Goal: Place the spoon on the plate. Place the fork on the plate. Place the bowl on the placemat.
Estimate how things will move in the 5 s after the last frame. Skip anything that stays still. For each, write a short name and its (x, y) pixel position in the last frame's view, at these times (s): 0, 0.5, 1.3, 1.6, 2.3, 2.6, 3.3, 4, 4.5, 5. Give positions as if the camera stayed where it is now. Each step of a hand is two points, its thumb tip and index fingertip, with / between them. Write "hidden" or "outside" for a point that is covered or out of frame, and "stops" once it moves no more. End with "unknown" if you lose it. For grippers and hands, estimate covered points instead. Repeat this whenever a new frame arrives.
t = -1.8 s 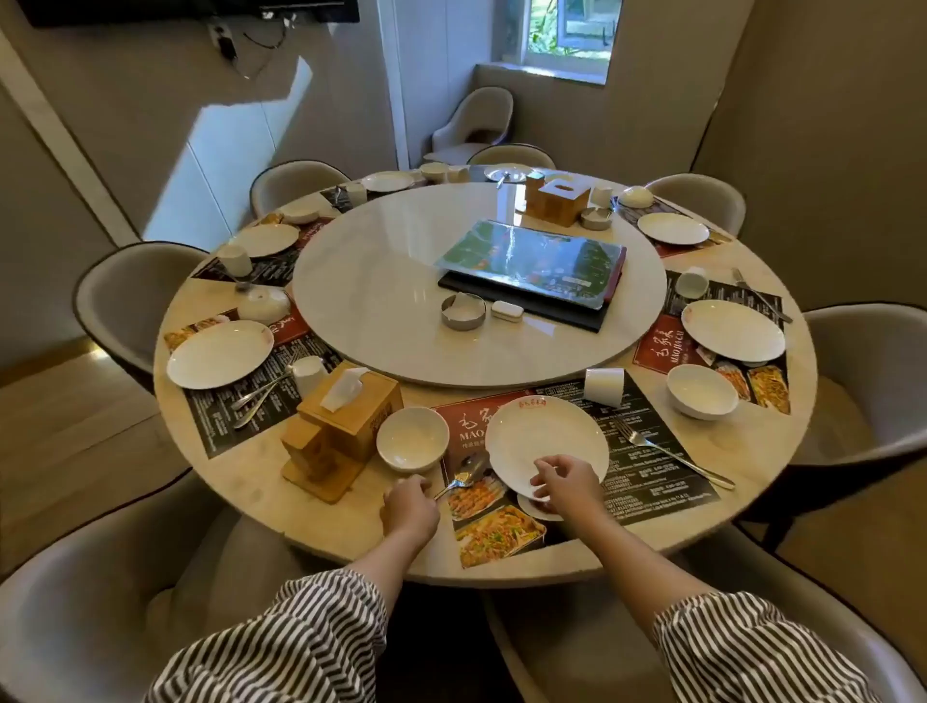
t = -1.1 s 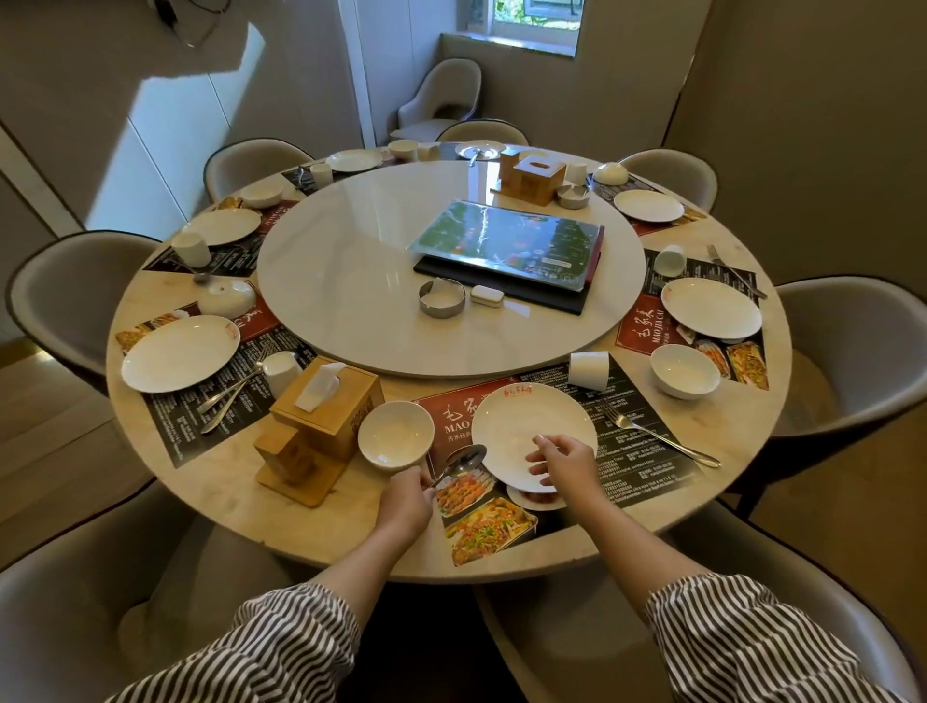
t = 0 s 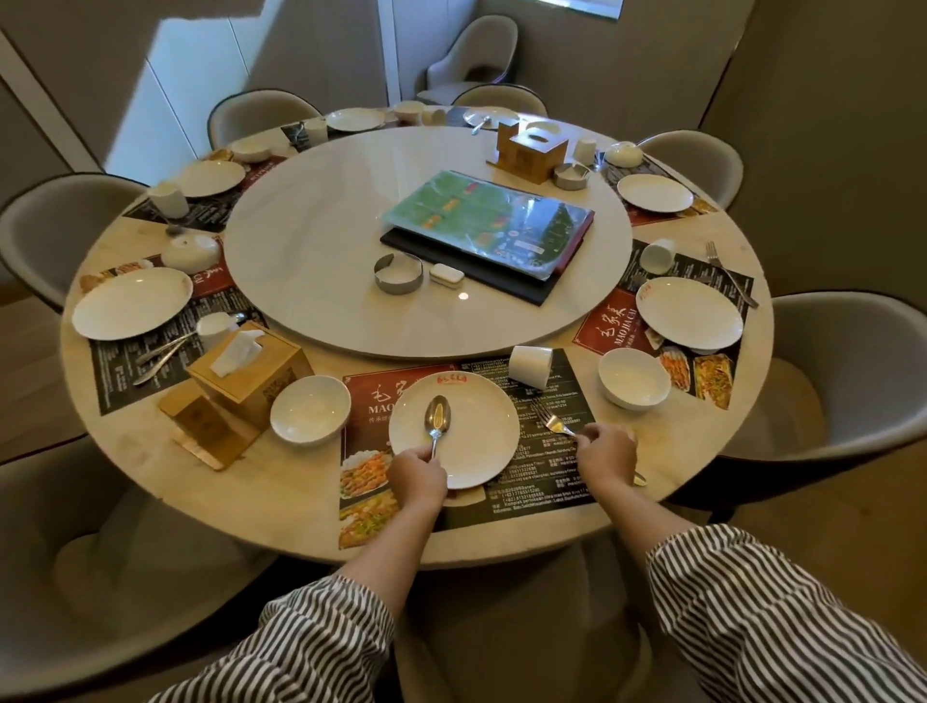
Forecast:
metal fork: (587, 442) (581, 446) (472, 438) (468, 437) (471, 440) (472, 440) (456, 418) stops
small white bowl: (310, 410) (310, 410) (310, 410) (310, 410) (310, 410) (310, 410) (310, 410) (313, 407) (353, 383) (362, 385)
left hand: (432, 457)/(431, 446) (437, 456)/(444, 453) (445, 454)/(429, 446) (446, 451)/(432, 443) (447, 450)/(432, 443) (441, 447)/(420, 444) (306, 454)/(307, 450) (287, 426)/(279, 425) (329, 400)/(322, 397) (335, 400)/(328, 398)
right hand: (582, 434)/(585, 428) (572, 444)/(574, 451) (467, 437)/(480, 438) (462, 435)/(479, 438) (466, 438)/(479, 440) (476, 434)/(482, 434) (405, 431)/(405, 434) (343, 408)/(344, 417) (383, 387)/(382, 396) (392, 388)/(390, 397)

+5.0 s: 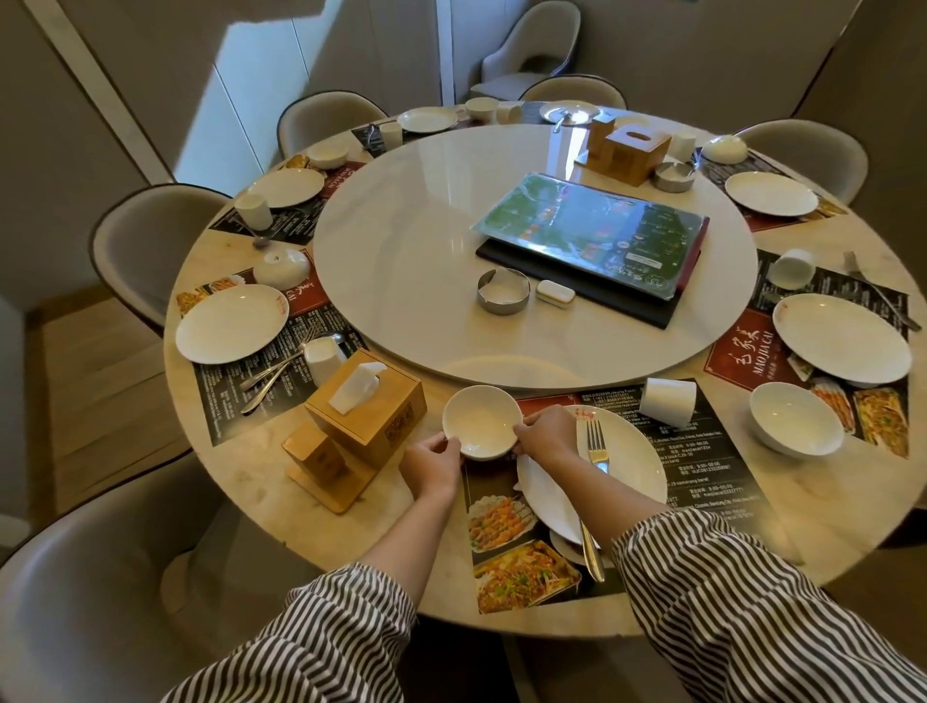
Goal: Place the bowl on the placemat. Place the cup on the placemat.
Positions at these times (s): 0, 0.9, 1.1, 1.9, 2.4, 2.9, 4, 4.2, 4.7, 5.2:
left hand: (455, 439)/(444, 434) (502, 454)/(499, 444) (571, 472)/(564, 461) (698, 438)/(680, 394) (683, 410)/(690, 363) (687, 414)/(662, 374) (700, 417)/(655, 381) (701, 423)/(638, 372) (707, 475)/(669, 436) (740, 577)/(686, 526)
right hand: (518, 427)/(516, 437) (578, 443)/(571, 444) (653, 458)/(646, 456) (739, 461)/(735, 440) (717, 453)/(716, 418) (712, 455)/(711, 421) (712, 454)/(712, 418) (712, 454)/(711, 419) (743, 482)/(736, 436) (814, 532)/(805, 475)

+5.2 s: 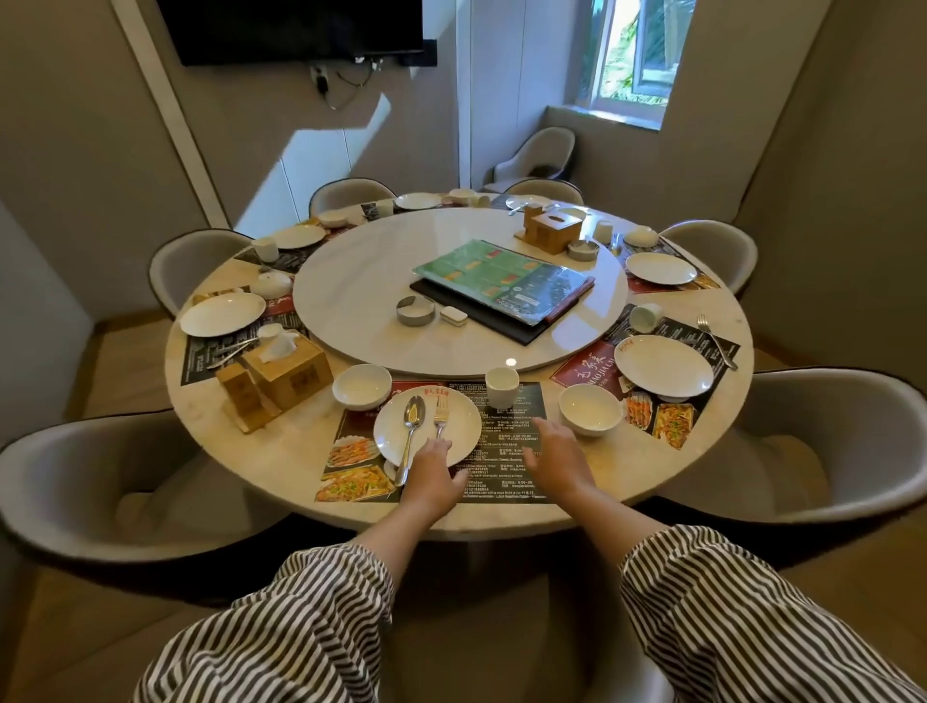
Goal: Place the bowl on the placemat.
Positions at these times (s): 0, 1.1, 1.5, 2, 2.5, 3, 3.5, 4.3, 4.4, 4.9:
small white bowl: (591, 409) (591, 409) (591, 409) (591, 409) (591, 409) (590, 406) (590, 407) (592, 374) (592, 372) (589, 367)
left hand: (467, 467)/(448, 438) (598, 499)/(582, 471) (695, 483)/(678, 467) (677, 454)/(662, 443) (653, 408)/(644, 403) (612, 399)/(569, 394) (634, 404)/(559, 391) (630, 375)/(567, 358) (628, 372)/(565, 356) (624, 368)/(564, 351)
right hand: (525, 446)/(534, 414) (655, 491)/(654, 460) (746, 480)/(732, 452) (725, 441)/(713, 425) (694, 397)/(685, 387) (645, 389)/(633, 379) (624, 385)/(610, 379) (633, 352)/(622, 345) stops

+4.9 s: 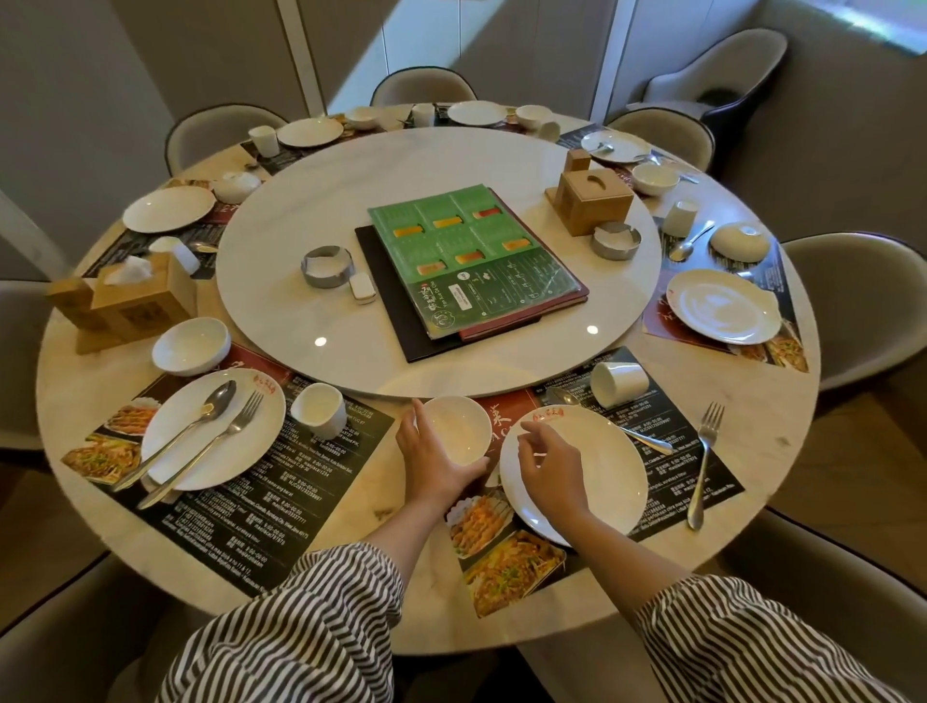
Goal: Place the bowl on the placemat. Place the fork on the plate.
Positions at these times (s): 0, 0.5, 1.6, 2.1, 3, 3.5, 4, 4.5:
metal fork: (704, 462) (704, 462) (704, 462) (704, 462) (701, 461) (693, 450) (642, 433) (693, 417)
left hand: (490, 457)/(414, 398) (488, 475)/(411, 421) (561, 561)/(538, 535) (621, 566)/(615, 555) (650, 498)/(651, 493) (646, 498)/(646, 495) (645, 475)/(645, 474) (672, 470)/(649, 423)
right hand: (524, 439)/(524, 421) (533, 458)/(534, 438) (656, 529)/(649, 513) (702, 515)/(692, 512) (697, 470)/(708, 479) (698, 465)/(698, 466) (655, 451)/(646, 448) (706, 426)/(694, 422)

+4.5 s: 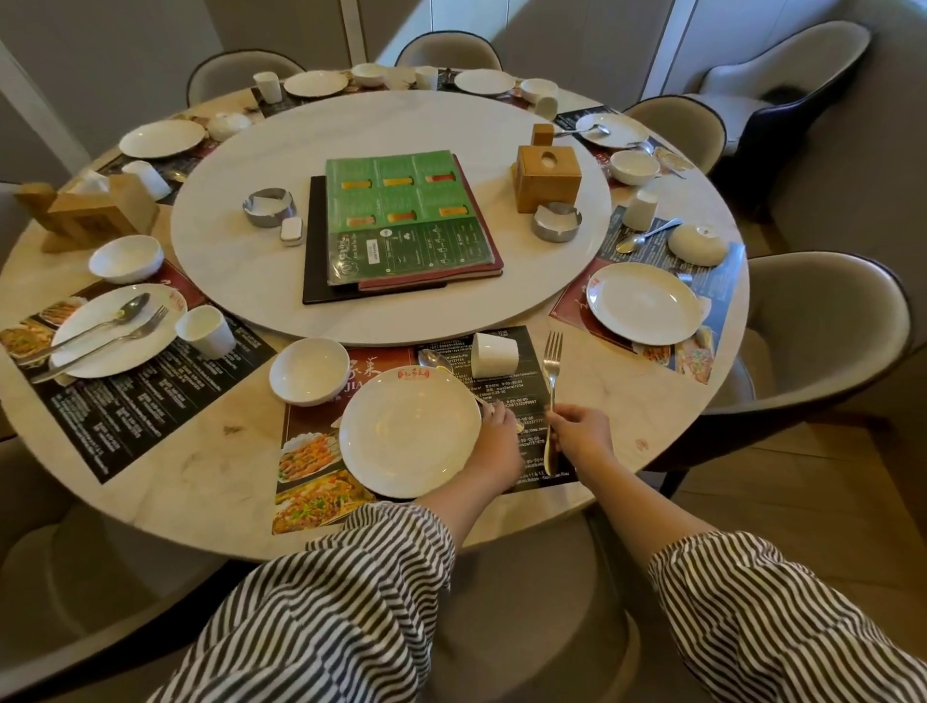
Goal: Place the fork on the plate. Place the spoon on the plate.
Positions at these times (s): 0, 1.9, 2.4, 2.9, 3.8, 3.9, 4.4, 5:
metal fork: (550, 403) (568, 419) (561, 420) (522, 414) (423, 444) stops
metal spoon: (472, 394) hidden (503, 403) (488, 431) (389, 441) stops
right hand: (552, 412)/(545, 407) (569, 428)/(563, 423) (562, 428)/(556, 424) (522, 417)/(520, 414) (431, 450)/(432, 452) (424, 450)/(427, 452) (425, 447)/(429, 452) (421, 450)/(426, 459)

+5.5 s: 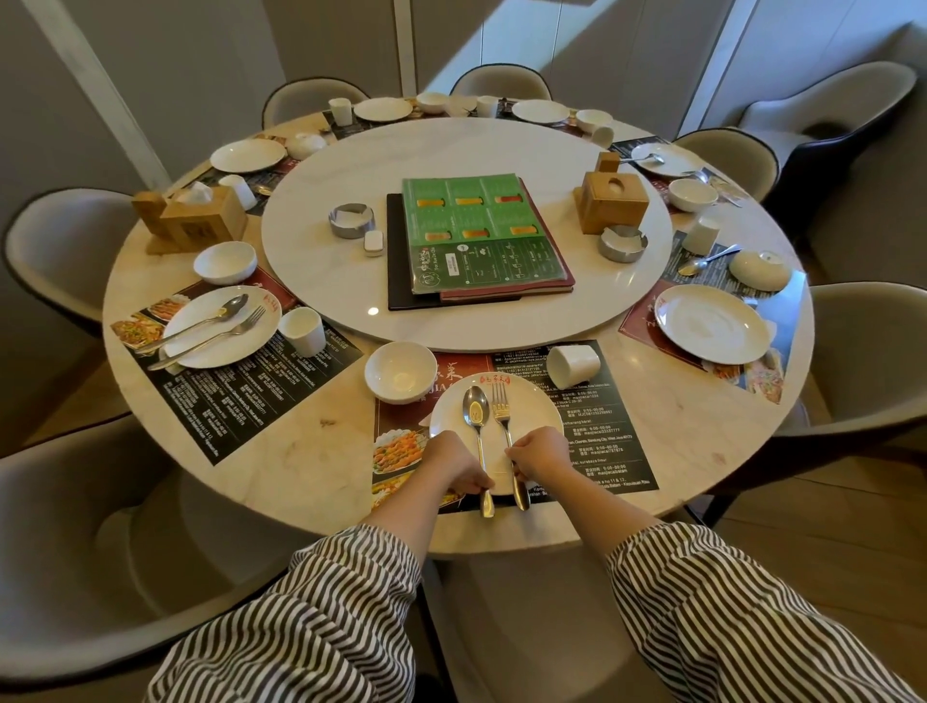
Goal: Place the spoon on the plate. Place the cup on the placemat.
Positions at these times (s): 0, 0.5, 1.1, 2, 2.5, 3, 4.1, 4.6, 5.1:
metal fork: (510, 442) (514, 415) stops
left hand: (490, 483)/(477, 477) (489, 456)/(466, 457) (561, 458)/(557, 455) (584, 439)/(572, 430) (551, 395)/(545, 388) (539, 390)/(532, 380) (542, 395)/(525, 375) (558, 402)/(536, 377) (612, 438)/(575, 401)
right hand: (510, 451)/(512, 462) (522, 439)/(523, 444) (593, 460)/(591, 467) (624, 415)/(614, 393) (580, 390)/(563, 338) (570, 378)/(567, 335) (569, 375)/(582, 338) (605, 386)/(616, 335) (667, 422)/(662, 377)

